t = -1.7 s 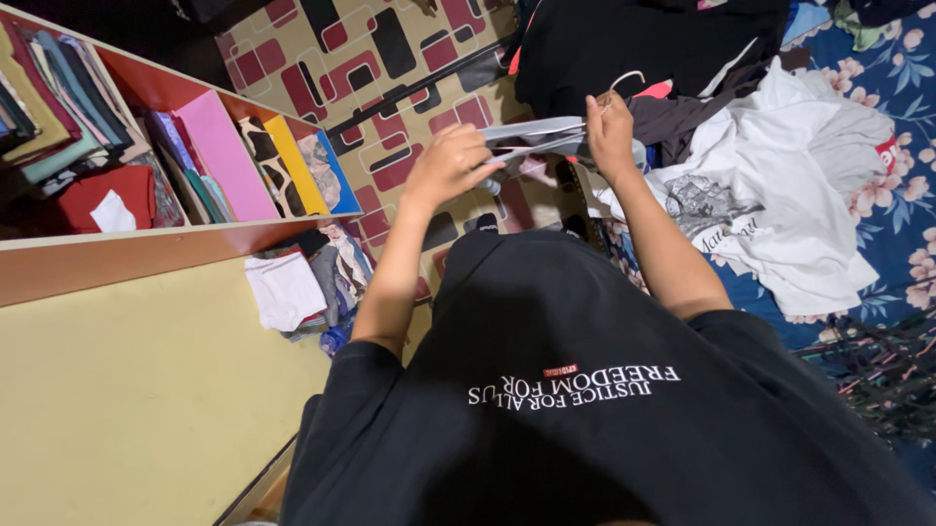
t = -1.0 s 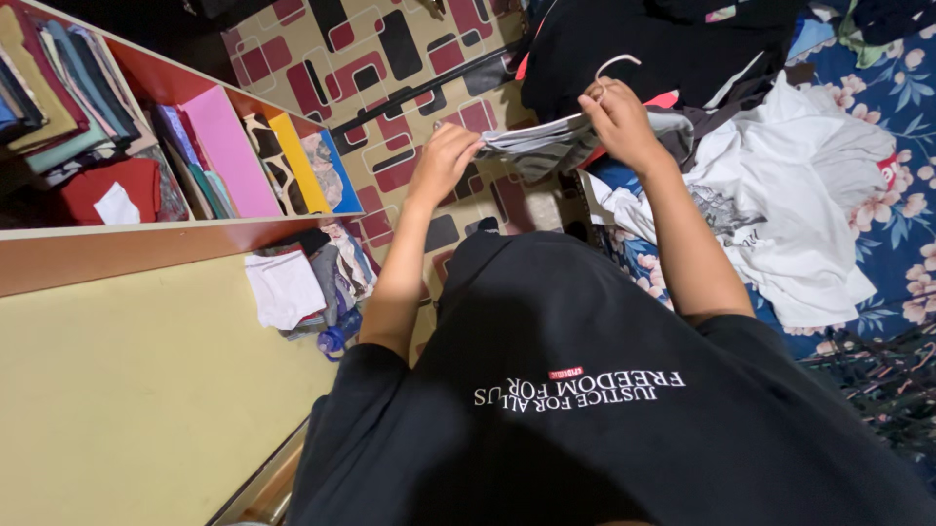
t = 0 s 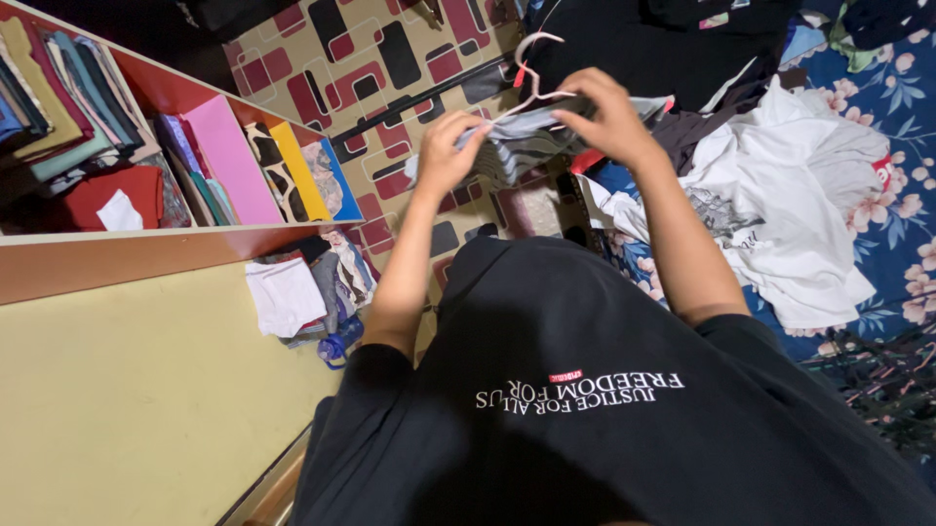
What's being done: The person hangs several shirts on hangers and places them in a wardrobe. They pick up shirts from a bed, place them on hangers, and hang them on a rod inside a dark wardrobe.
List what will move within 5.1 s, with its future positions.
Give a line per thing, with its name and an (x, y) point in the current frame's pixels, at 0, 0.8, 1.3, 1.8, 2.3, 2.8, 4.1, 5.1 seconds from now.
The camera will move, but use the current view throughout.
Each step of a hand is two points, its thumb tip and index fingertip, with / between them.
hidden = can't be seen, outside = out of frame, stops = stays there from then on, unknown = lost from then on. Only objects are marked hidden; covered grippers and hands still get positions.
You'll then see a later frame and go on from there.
grey and navy striped shirt: (534, 140) (526, 137) (513, 135) (507, 133) (490, 128) (487, 128) (476, 144) (380, 145)
pale pink hanger: (535, 99) (534, 91) (548, 88) (521, 89) (477, 78) (466, 84) (479, 103) (357, 92)
left hand: (487, 128)/(483, 125) (484, 122)/(481, 114) (411, 147)/(410, 134) (438, 144)/(431, 115) (412, 122)/(411, 115) (404, 128)/(405, 121) (412, 154)/(409, 144) (310, 149)/(306, 139)
right hand: (557, 114)/(565, 97) (549, 105)/(548, 82) (548, 81)/(551, 88) (519, 83)/(525, 90) (575, 85)/(573, 66) (547, 80)/(548, 73) (509, 94)/(507, 89) (437, 75)/(436, 65)

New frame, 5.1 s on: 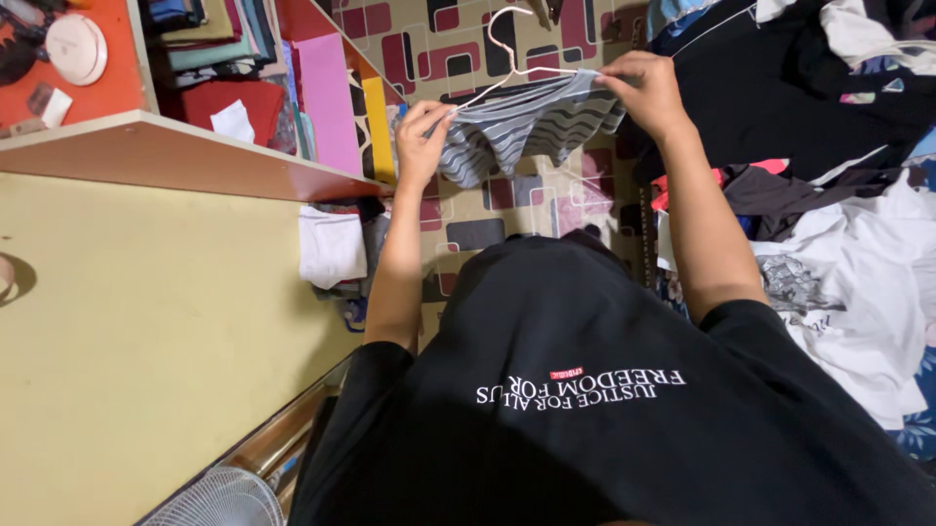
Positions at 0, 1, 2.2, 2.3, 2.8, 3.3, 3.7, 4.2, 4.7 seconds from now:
grey and navy striped shirt: (519, 131) (508, 28) outside outside outside outside outside outside outside
pale pink hanger: (518, 73) outside outside outside outside outside outside outside outside
left hand: (452, 116)/(452, 105) (450, 14)/outside outside outside outside outside outside outside outside
right hand: (599, 79)/(602, 68) outside outside outside outside outside outside outside outside

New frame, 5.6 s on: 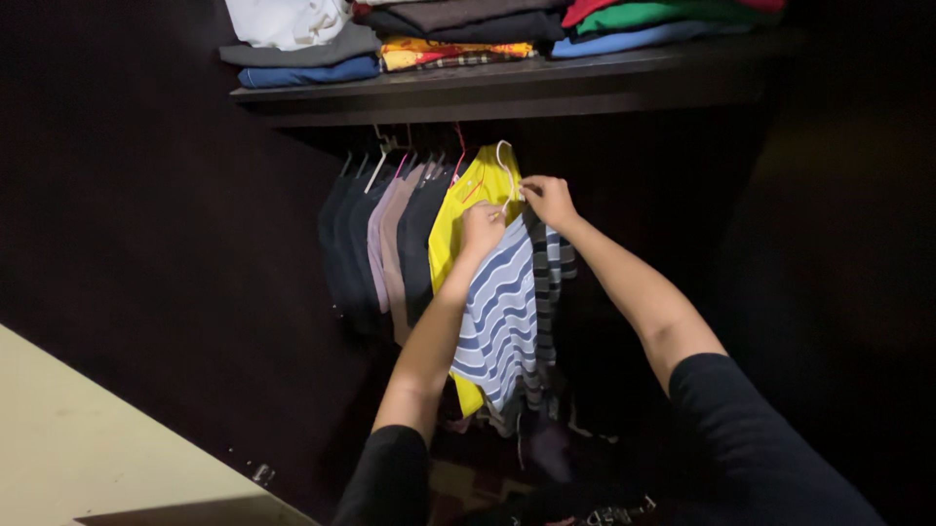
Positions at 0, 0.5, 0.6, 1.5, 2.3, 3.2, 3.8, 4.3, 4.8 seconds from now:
grey and navy striped shirt: (509, 307) (508, 291) (504, 292) (502, 285) (502, 275) (502, 281) (490, 241) (489, 311) (489, 311)
pale pink hanger: (515, 196) (499, 174) (498, 173) (495, 169) (487, 155) (490, 159) (487, 157) hidden hidden
left hand: (503, 212)/(504, 207) (496, 186)/(495, 183) (495, 184)/(494, 181) (494, 178)/(493, 175) (485, 166)/(487, 164) (487, 170)/(486, 170) (531, 248)/(530, 240) (541, 377)/(536, 374) (550, 400)/(549, 398)
right hand: (522, 189)/(521, 182) (497, 178)/(500, 159) (495, 176)/(499, 156) (494, 174)/(498, 154) (487, 156)/(487, 143) (490, 162)/(490, 151) (541, 231)/(547, 214) (597, 361)/(600, 354) (617, 405)/(616, 399)

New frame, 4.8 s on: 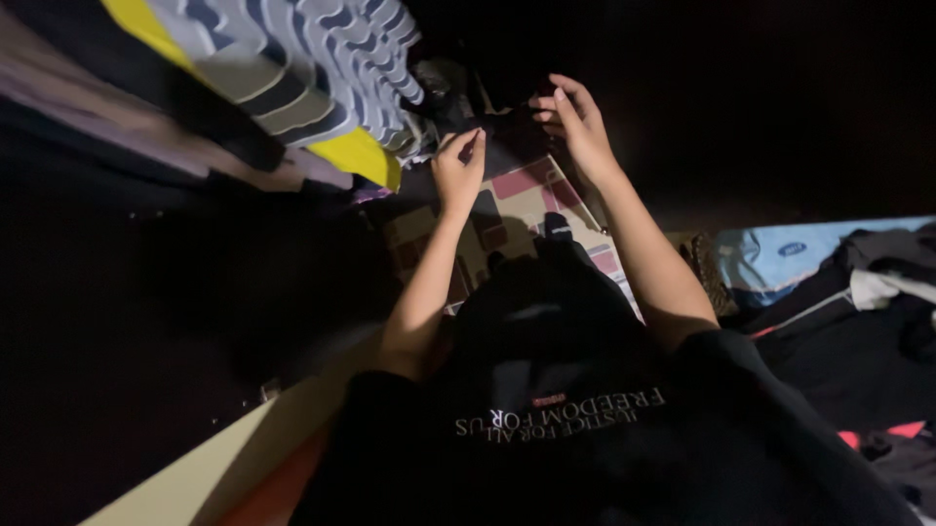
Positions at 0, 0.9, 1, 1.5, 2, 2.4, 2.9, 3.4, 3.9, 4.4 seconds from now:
left hand: (480, 134)/(476, 130) (623, 242)/(620, 236) (633, 255)/(631, 249) (702, 284)/(702, 278) (742, 303)/(745, 297) (765, 328)/(765, 322) (791, 395)/(793, 390) outside/(805, 524) outside outside
right hand: (560, 91)/(550, 78) (690, 241)/(674, 231) (708, 256)/(694, 245) (791, 311)/(776, 298) (833, 349)/(817, 332) (844, 396)/(832, 379) (826, 484)/(822, 470) outside outside outside

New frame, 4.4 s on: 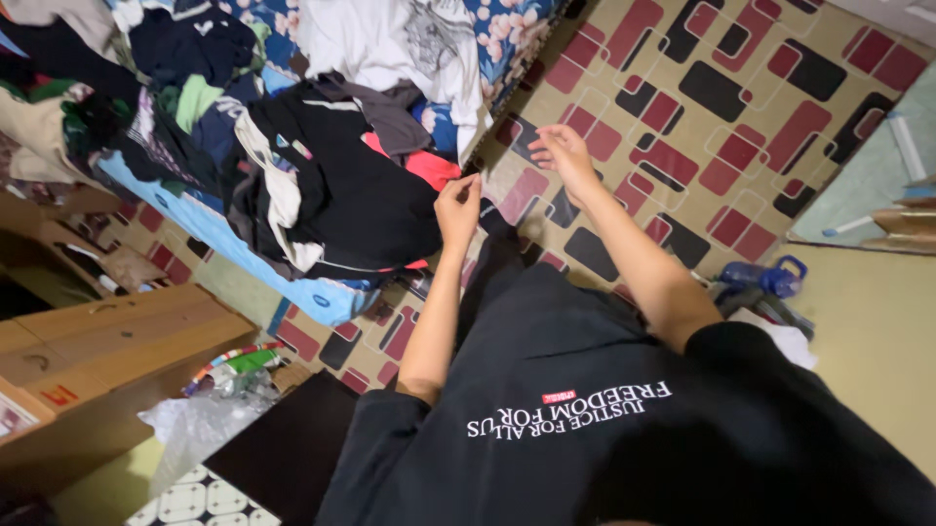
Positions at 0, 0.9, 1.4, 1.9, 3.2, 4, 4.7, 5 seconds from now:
white printed T-shirt: (402, 44) (402, 44) (402, 44) (400, 64) (400, 15) outside (392, 8) (392, 8)
left hand: (477, 179)/(474, 176) (397, 86)/(395, 85) (393, 75)/(393, 82) (421, 80)/(408, 94) (406, 14)/(417, 20) outside outside outside
right hand: (545, 135)/(541, 132) (465, 32)/(464, 37) (431, 21)/(432, 24) (437, 52)/(445, 44) (442, 10)/(439, 6) outside outside outside

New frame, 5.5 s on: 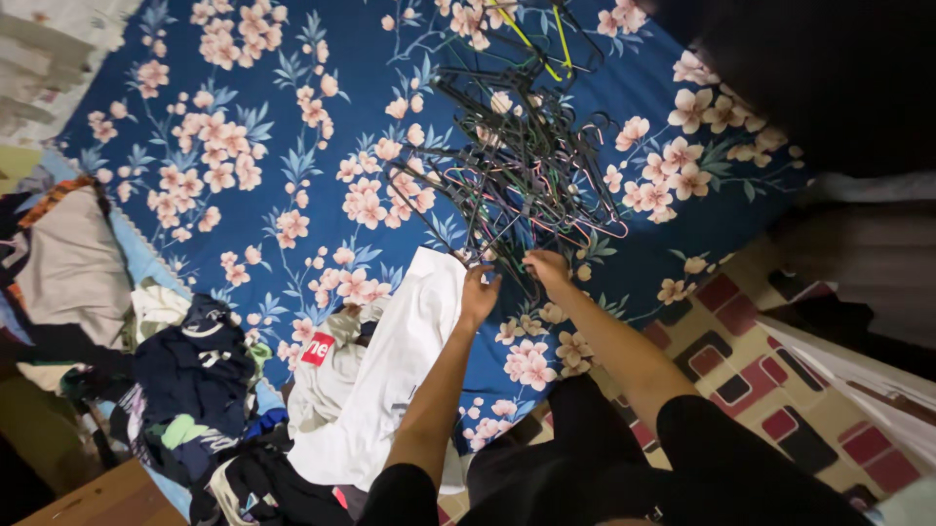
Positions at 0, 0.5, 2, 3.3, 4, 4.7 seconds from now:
white printed T-shirt: (392, 373) (392, 373) (392, 373) (392, 373) (392, 373) (420, 424)
black hanger: (505, 251) (507, 246) (533, 304) outside (440, 513) (417, 457)
left hand: (499, 275)/(491, 264) (506, 251)/(492, 232) (524, 325)/(524, 314) outside outside (452, 476)/(417, 470)
right hand: (523, 249)/(521, 250) (514, 241)/(513, 239) (541, 305)/(537, 310) (462, 503)/(456, 494) (442, 514)/(441, 504) (446, 455)/(447, 442)

